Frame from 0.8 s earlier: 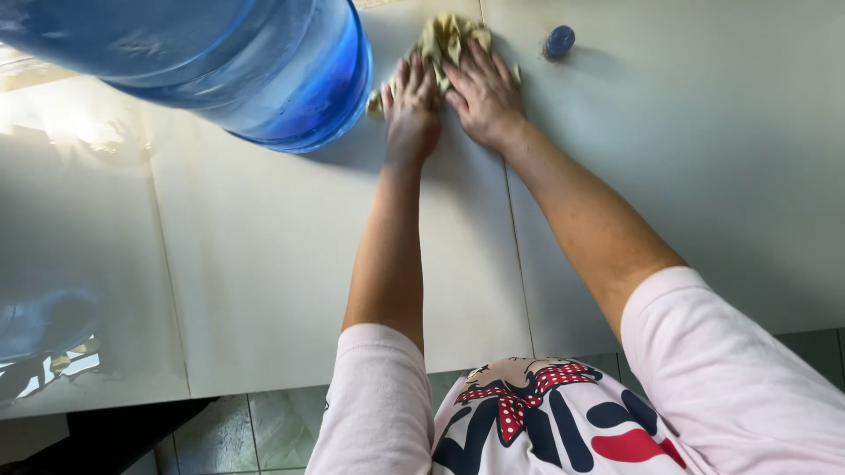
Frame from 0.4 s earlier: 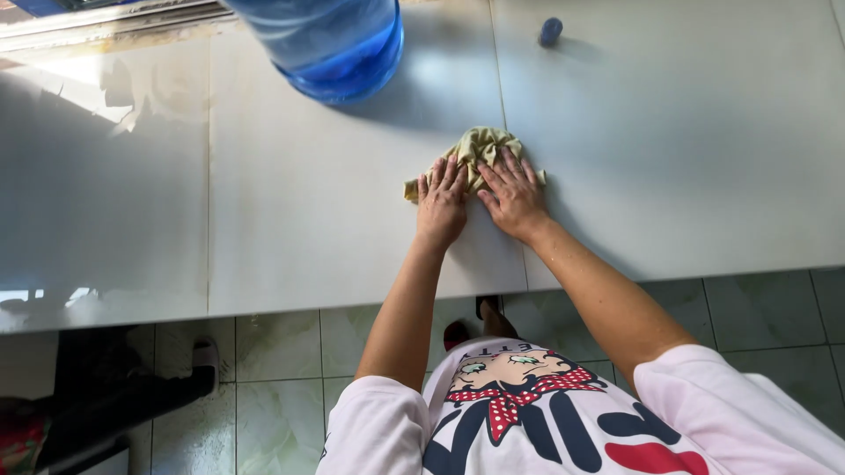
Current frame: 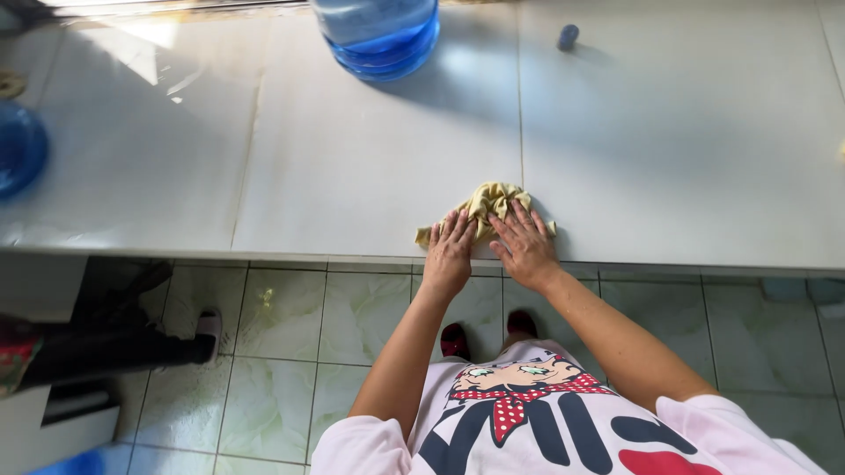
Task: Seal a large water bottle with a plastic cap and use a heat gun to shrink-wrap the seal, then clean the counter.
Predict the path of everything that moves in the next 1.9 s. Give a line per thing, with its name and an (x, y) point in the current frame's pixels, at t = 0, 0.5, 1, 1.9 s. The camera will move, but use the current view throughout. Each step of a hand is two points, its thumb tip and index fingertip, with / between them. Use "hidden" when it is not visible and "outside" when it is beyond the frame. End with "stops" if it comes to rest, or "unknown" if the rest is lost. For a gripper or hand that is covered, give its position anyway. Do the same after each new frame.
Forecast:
crumpled yellow cloth: (491, 211) (491, 229) (459, 196) (427, 137)
left hand: (465, 246)/(473, 220) (471, 263)/(475, 238) (457, 226)/(448, 203) (427, 170)/(417, 148)
right hand: (491, 243)/(492, 215) (503, 262)/(495, 233) (471, 223)/(460, 197) (436, 161)/(430, 141)

